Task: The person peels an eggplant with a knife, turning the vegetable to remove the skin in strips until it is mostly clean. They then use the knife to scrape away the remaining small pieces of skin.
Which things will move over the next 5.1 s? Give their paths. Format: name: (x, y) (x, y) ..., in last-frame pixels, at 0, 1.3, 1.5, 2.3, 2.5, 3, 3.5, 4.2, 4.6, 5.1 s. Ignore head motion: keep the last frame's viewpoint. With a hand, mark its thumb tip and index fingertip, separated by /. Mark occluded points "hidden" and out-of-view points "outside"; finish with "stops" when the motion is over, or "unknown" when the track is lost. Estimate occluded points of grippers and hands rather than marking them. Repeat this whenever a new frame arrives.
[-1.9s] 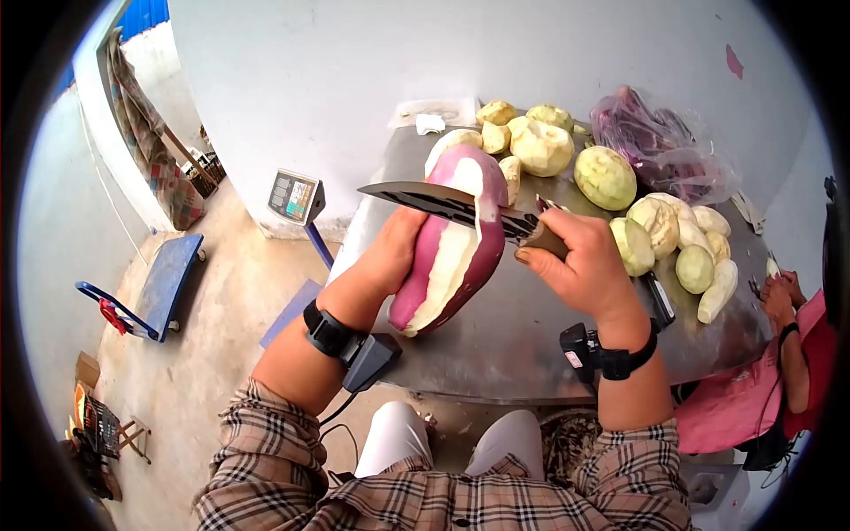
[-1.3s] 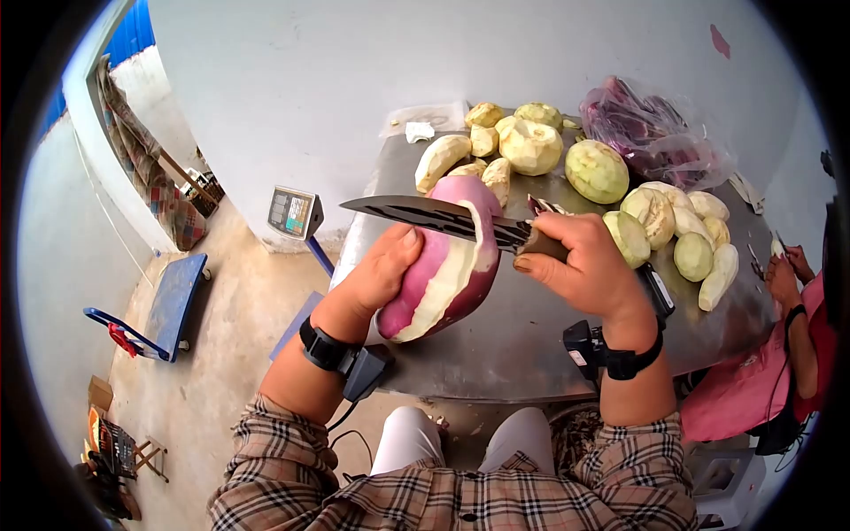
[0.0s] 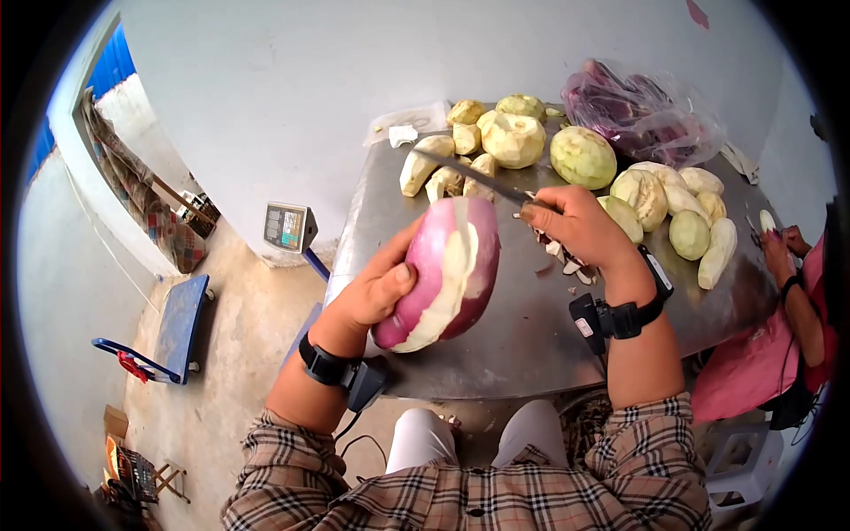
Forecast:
large purple eggplant: (441, 275) (381, 243) (381, 243) (383, 245) (383, 246) (383, 247) (385, 245) (389, 242) (381, 239) (376, 235)
dark-bladed knife with wooden handle: (489, 183) (657, 112) (664, 117) (684, 149) (659, 141) (642, 144) (593, 143) (559, 189) (454, 216) (445, 192)
long strip of eggplant peel: (481, 263) (597, 166) (601, 165) (605, 179) (601, 211) (594, 174) (563, 227) (553, 249) stops
left hand: (406, 273)/(442, 217) (336, 197)/(376, 186) stops
right hand: (519, 213)/(545, 229) (616, 146)/(621, 155) (625, 146)/(634, 155) (644, 147)/(644, 144) (626, 154)/(623, 143) (606, 162)/(610, 165) (600, 176)/(608, 173) (529, 196)/(548, 197) (480, 256)/(498, 239) (445, 243)/(464, 254)

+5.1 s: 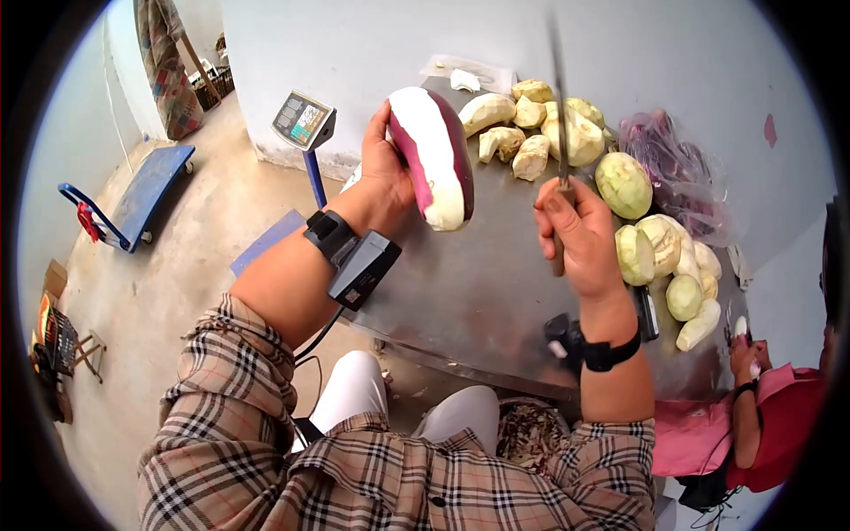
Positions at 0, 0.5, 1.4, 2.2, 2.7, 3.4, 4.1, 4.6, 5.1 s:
large purple eggplant: (432, 157) (455, 165) (457, 149) (463, 146) (469, 146) (482, 148) (498, 156) stops
dark-bladed knife with wooden handle: (562, 146) (525, 149) (459, 194) (463, 188) (475, 187) (490, 174) (509, 166) (493, 178) (489, 179)
left hand: (384, 98)/(431, 105) (408, 112)/(460, 122) (433, 121)/(480, 134) (436, 124)/(476, 134) (439, 124)/(486, 133) (452, 132)/(494, 139) (460, 143)/(501, 152) (466, 145)/(499, 145) (479, 153)/(499, 135)
right hand: (544, 193)/(544, 213) (478, 223)/(506, 217) (482, 232)/(514, 223) (487, 226)/(525, 224) (501, 229)/(538, 229) (509, 217)/(546, 222) (526, 212)/(560, 219) (517, 222)/(544, 224) (513, 225)/(543, 223)

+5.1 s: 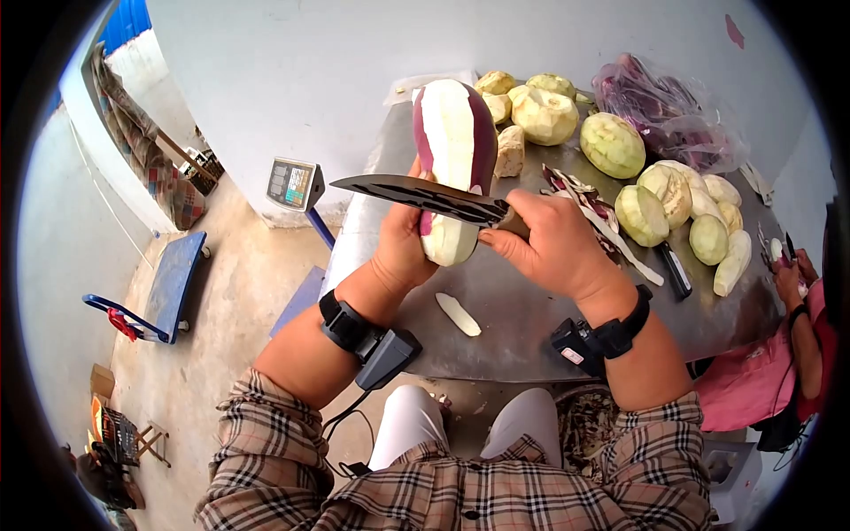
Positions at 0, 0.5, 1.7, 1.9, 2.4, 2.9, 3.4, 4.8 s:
large purple eggplant: (454, 167) (456, 172) (467, 180) (470, 177) (456, 188) (456, 193) (463, 202) (462, 199)
dark-bladed knife with wooden handle: (444, 200) (462, 178) (484, 160) (476, 169) (457, 197) (466, 190) (473, 181) (480, 178)
left hand: (427, 178)/(447, 150) (420, 175)/(453, 163) (428, 185)/(466, 161) (427, 187)/(471, 168) (460, 221)/(465, 168) (460, 216)/(472, 178) (465, 216)/(481, 185) (470, 227)/(464, 168)
right hand: (480, 239)/(515, 224) (495, 219)/(533, 212) (513, 203)/(548, 198) (512, 212)/(547, 201) (497, 231)/(536, 214) (503, 222)/(542, 208) (506, 216)/(546, 209) (512, 211)/(550, 206)

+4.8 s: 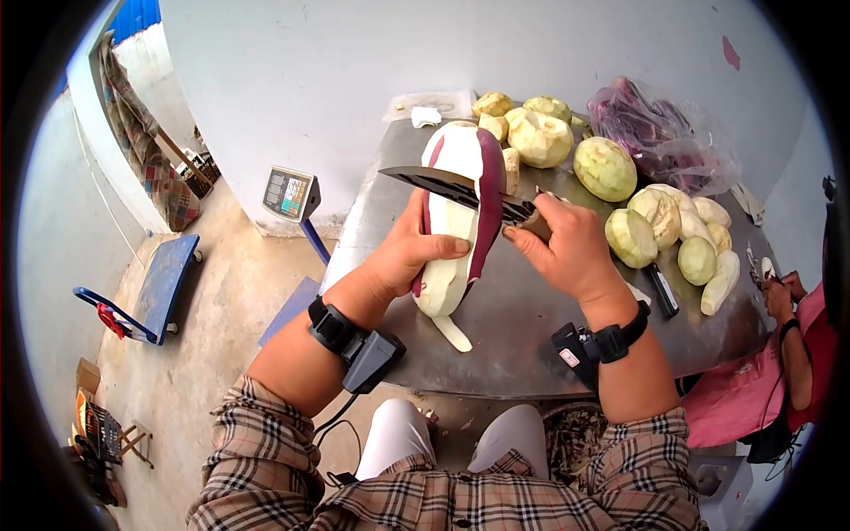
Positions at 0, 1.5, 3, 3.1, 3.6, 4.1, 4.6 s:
large purple eggplant: (458, 219) (457, 212) (472, 208) (472, 207) (471, 205) (432, 184) (409, 202)
dark-bladed knife with wooden handle: (477, 199) (480, 183) (505, 166) (506, 165) (514, 169) (528, 152) (449, 242)
left hand: (465, 246)/(461, 189) (471, 251)/(455, 162) (464, 285)/(448, 154) (466, 284)/(450, 157) (457, 288)/(447, 154) (449, 233)/(425, 154) (363, 161)/(412, 162)
right hand: (505, 232)/(542, 228) (513, 226)/(548, 223) (536, 218)/(547, 223) (537, 217)/(546, 222) (529, 201)/(545, 228) (538, 195)/(554, 206) (486, 274)/(512, 259)

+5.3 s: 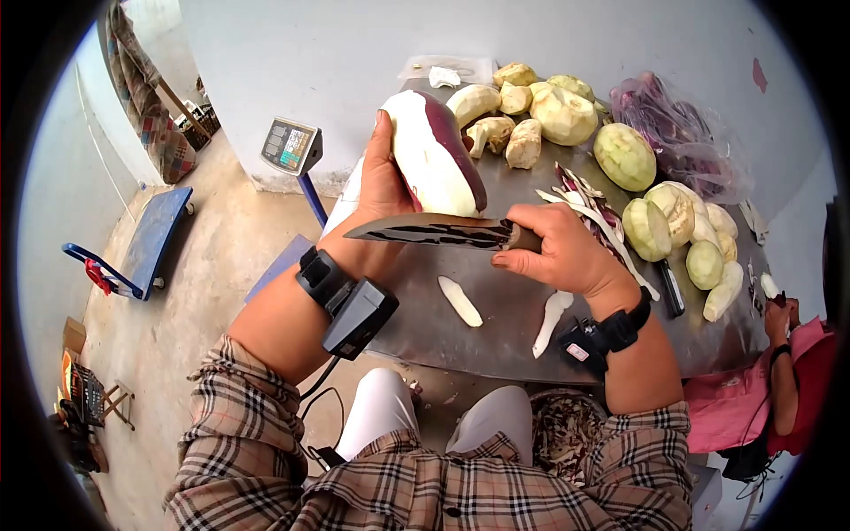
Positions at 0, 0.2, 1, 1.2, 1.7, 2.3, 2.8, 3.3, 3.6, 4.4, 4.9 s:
large purple eggplant: (433, 159) (437, 162) (437, 164) (438, 165) (439, 165) (445, 170) (463, 176) (451, 170) (466, 178) (467, 176) (477, 182)
dark-bladed knife with wooden handle: (452, 231) (444, 235) (431, 239) (428, 242) (437, 231) (441, 223) (438, 229) (451, 212) (447, 213) (471, 191) (472, 189)
left hand: (378, 108)/(442, 114) (386, 113)/(452, 122) (383, 124)/(456, 128) (384, 126)/(457, 126) (393, 127)/(457, 131) (403, 124)/(467, 131) (417, 119)/(486, 136) (395, 118)/(480, 129) (411, 119)/(488, 139) (413, 119)/(485, 134) (433, 123)/(496, 134)
right hand: (495, 263)/(522, 240) (488, 264)/(514, 238) (479, 266)/(517, 239) (477, 268)/(515, 240) (481, 262)/(522, 236) (486, 253)/(527, 230) (486, 256)/(520, 232) (494, 249)/(529, 226) (492, 248)/(522, 225) (511, 233)/(544, 219) (510, 234)/(542, 219)

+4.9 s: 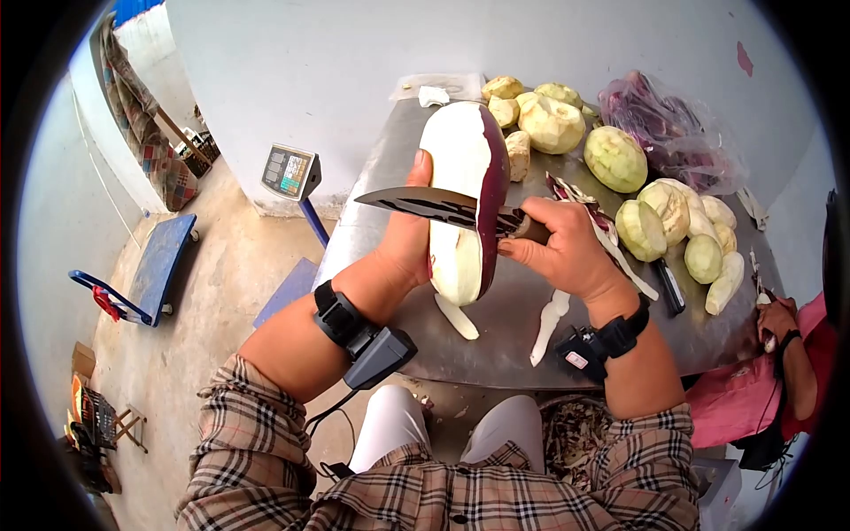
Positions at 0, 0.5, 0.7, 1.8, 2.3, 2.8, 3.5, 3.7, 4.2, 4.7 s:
large purple eggplant: (464, 202) (472, 208) (468, 205) (468, 211) (472, 214) (476, 213) (484, 211) stops
dark-bladed knife with wooden handle: (458, 210) (468, 191) (486, 177) (462, 210) (469, 197) (477, 184) (474, 183) (477, 184) (478, 182) (481, 173)
left hand: (417, 148)/(479, 153) (430, 155)/(482, 164) (424, 160)/(480, 169) (420, 147)/(484, 172) (434, 155)/(483, 177) (435, 162)/(481, 170) (450, 181)/(481, 155) (453, 184)/(475, 150) (450, 187)/(467, 153) (451, 184)/(473, 167)
right hand: (496, 250)/(529, 232) (504, 238)/(535, 226) (518, 227)/(548, 221) (502, 245)/(533, 229) (507, 238)/(539, 223) (517, 232)/(549, 222) (520, 240)/(540, 222) (525, 239)/(542, 221) (524, 237)/(544, 225) (526, 234)/(551, 223)

